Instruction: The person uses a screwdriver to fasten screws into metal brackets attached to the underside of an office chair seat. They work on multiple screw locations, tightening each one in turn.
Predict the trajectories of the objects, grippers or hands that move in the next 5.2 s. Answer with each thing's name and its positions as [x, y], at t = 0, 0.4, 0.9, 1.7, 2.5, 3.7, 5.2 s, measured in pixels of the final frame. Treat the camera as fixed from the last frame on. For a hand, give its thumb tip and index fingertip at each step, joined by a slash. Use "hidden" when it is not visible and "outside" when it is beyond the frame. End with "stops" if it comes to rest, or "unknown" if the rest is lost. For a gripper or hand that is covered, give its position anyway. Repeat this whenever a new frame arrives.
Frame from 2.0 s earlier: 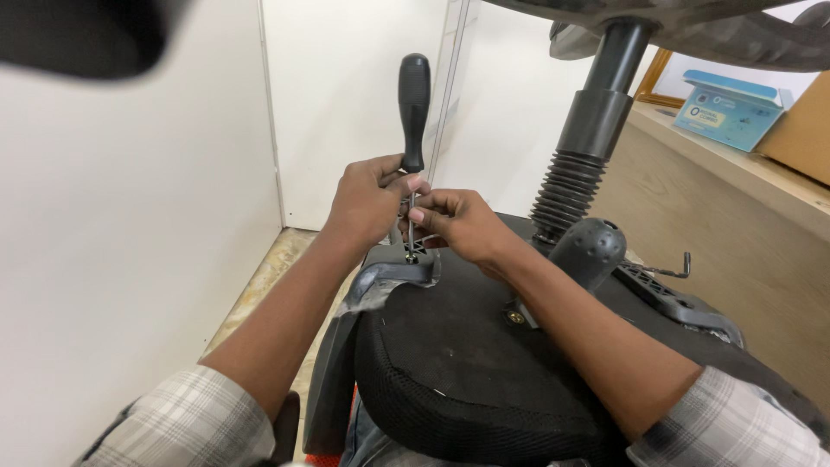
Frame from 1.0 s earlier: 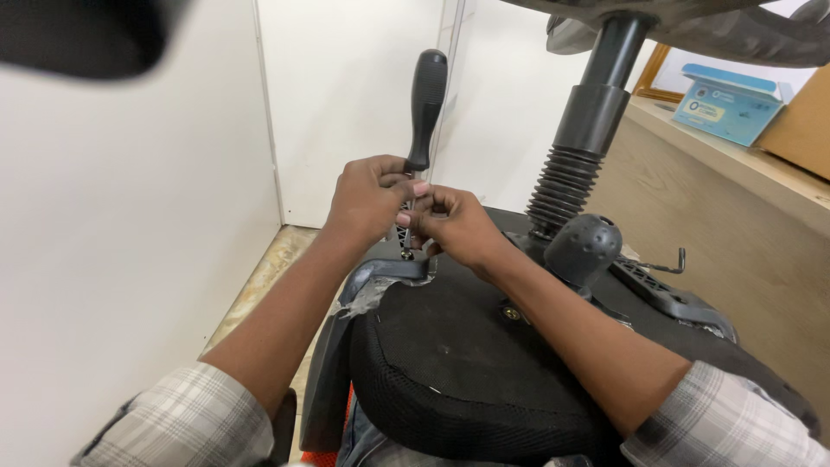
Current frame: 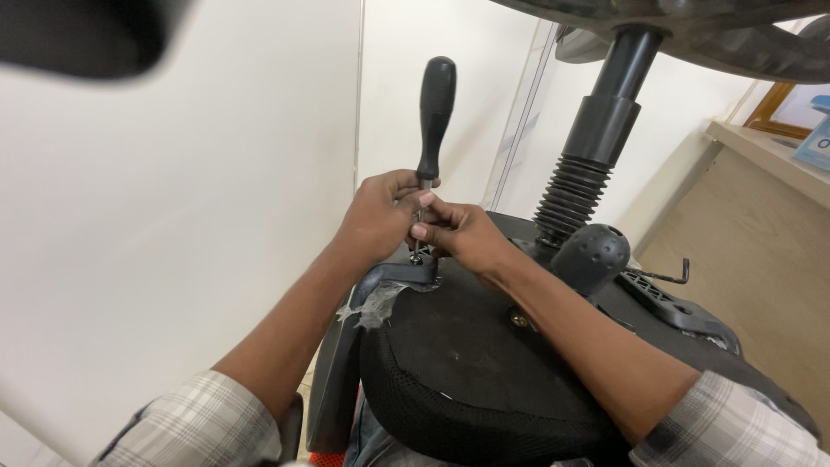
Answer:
black-handled screwdriver: [431, 149] [432, 151] [431, 156] [435, 153] [436, 148] [434, 155] [413, 154]
left hand: [428, 193]/[433, 186] [429, 196]/[435, 191] [423, 196]/[433, 199] [427, 194]/[440, 207] [429, 204]/[435, 210] [423, 261]/[411, 242] [419, 251]/[411, 249]
right hand: [413, 227]/[412, 233] [410, 229]/[409, 227] [432, 208]/[436, 160] [428, 116]/[459, 63] [428, 109]/[444, 66] [433, 101]/[445, 67] [416, 79]/[402, 54]

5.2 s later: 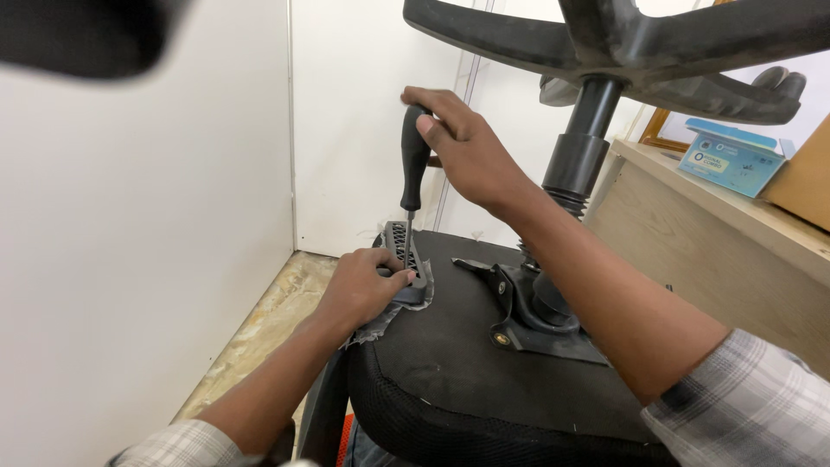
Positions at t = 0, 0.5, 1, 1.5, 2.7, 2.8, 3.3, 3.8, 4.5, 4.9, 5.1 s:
left hand: [411, 275]/[400, 274] [411, 273]/[400, 272] [409, 276]/[397, 273] [378, 230]/[388, 244] [414, 229]/[402, 213] [414, 219]/[401, 207] [430, 192]/[413, 181] [422, 191]/[406, 176] [440, 188]/[418, 164] [430, 187]/[419, 170] [427, 186]/[412, 167]
right hand: [414, 114]/[396, 91] [421, 120]/[409, 111] [413, 129]/[418, 112] [413, 115]/[408, 99] [415, 123]/[405, 99] [400, 127]/[396, 102] [411, 136]/[421, 111] [413, 127]/[409, 116] [412, 137]/[413, 114] [423, 145]/[416, 108] [426, 130]/[408, 110]

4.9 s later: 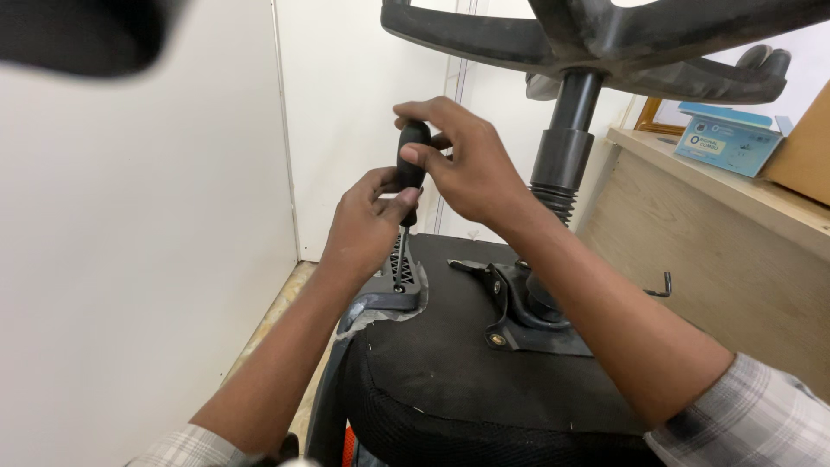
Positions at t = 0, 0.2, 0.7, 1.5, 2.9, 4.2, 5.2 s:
left hand: [417, 195]/[406, 177] [414, 194]/[399, 175] [412, 181]/[402, 159] [410, 186]/[393, 161] [420, 219]/[409, 209] [411, 280]/[391, 281] [398, 279]/[402, 273]
right hand: [406, 153]/[398, 117] [408, 139]/[389, 120] [409, 139]/[394, 115] [405, 141]/[391, 122] [394, 155]/[399, 129] [377, 138]/[374, 118] [421, 146]/[425, 110]

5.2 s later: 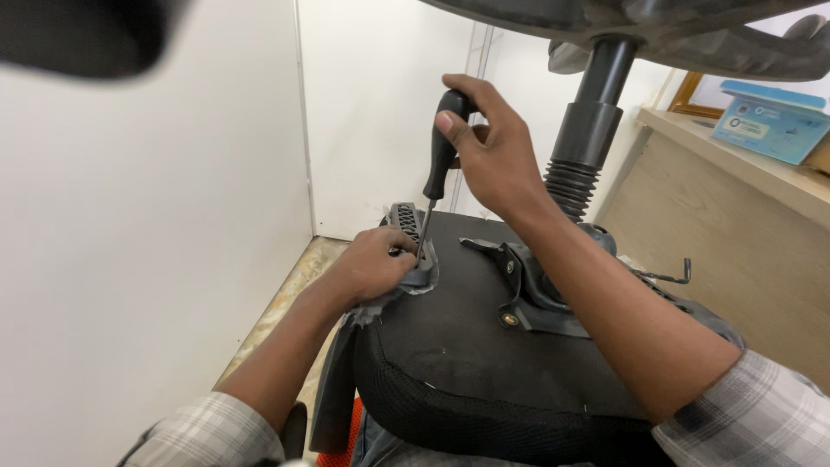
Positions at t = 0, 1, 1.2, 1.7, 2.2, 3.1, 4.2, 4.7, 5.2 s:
black-handled screwdriver: [437, 173] [438, 173] [440, 175] [436, 170] [437, 172] [417, 170] [413, 172] [403, 170] [405, 173]
left hand: [410, 258]/[414, 252] [398, 244]/[413, 251] [400, 247]/[413, 253] [408, 250]/[408, 268] [425, 260]/[410, 258] [425, 257]/[408, 251] [353, 183]/[380, 205] [389, 181]/[398, 176] [428, 161]/[430, 187]
right hand: [438, 119]/[444, 82] [452, 114]/[449, 73] [462, 114]/[447, 78] [432, 114]/[441, 81] [429, 101]/[451, 97] [403, 102]/[411, 98] [404, 108]/[398, 92] [378, 115]/[386, 92] [377, 112]/[385, 103]

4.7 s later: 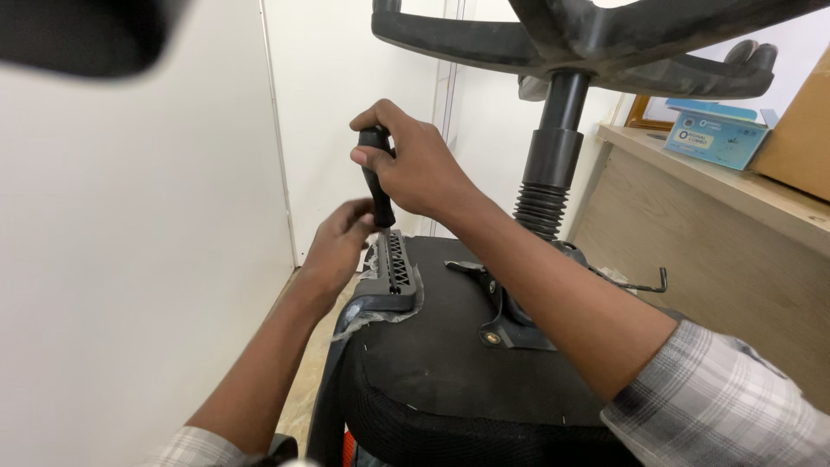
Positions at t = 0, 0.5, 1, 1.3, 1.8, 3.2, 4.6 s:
black-handled screwdriver: [381, 201] [383, 204] [387, 200] [391, 192] [391, 198] [421, 215] [409, 201]
left hand: [369, 212]/[378, 206] [405, 192]/[408, 215] [408, 198]/[409, 216] [412, 173]/[411, 195] [416, 181]/[410, 203] [397, 296]/[390, 276] [391, 306]/[391, 283]
right hand: [354, 153]/[362, 131] [353, 150]/[360, 142] [357, 155]/[363, 140] [371, 147]/[379, 141] [365, 151]/[373, 147] [413, 199]/[452, 118] [397, 176]/[414, 118]

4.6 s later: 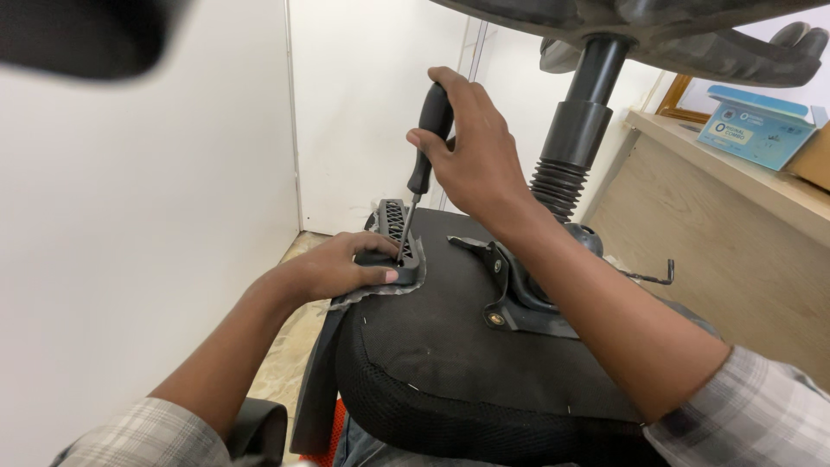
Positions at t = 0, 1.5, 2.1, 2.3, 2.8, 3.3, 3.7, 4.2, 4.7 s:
black-handled screwdriver: [423, 166] [434, 135] [423, 144] [419, 145] [429, 147] [424, 157] [473, 151] outside [799, 382]
left hand: [394, 278]/[395, 255] [468, 130]/[450, 146] [455, 133]/[440, 144] [455, 138]/[448, 146] [457, 141]/[446, 159] [455, 162]/[431, 172] [486, 199]/[460, 203] [426, 283]/[374, 246] [419, 277]/[371, 252]
right hand: [412, 138]/[435, 72] [433, 95]/[432, 84] [425, 94]/[422, 82] [423, 94]/[417, 85] [431, 97]/[433, 86] [427, 102]/[430, 100] [504, 75]/[495, 71] [748, 224]/[763, 231] [694, 324]/[731, 362]

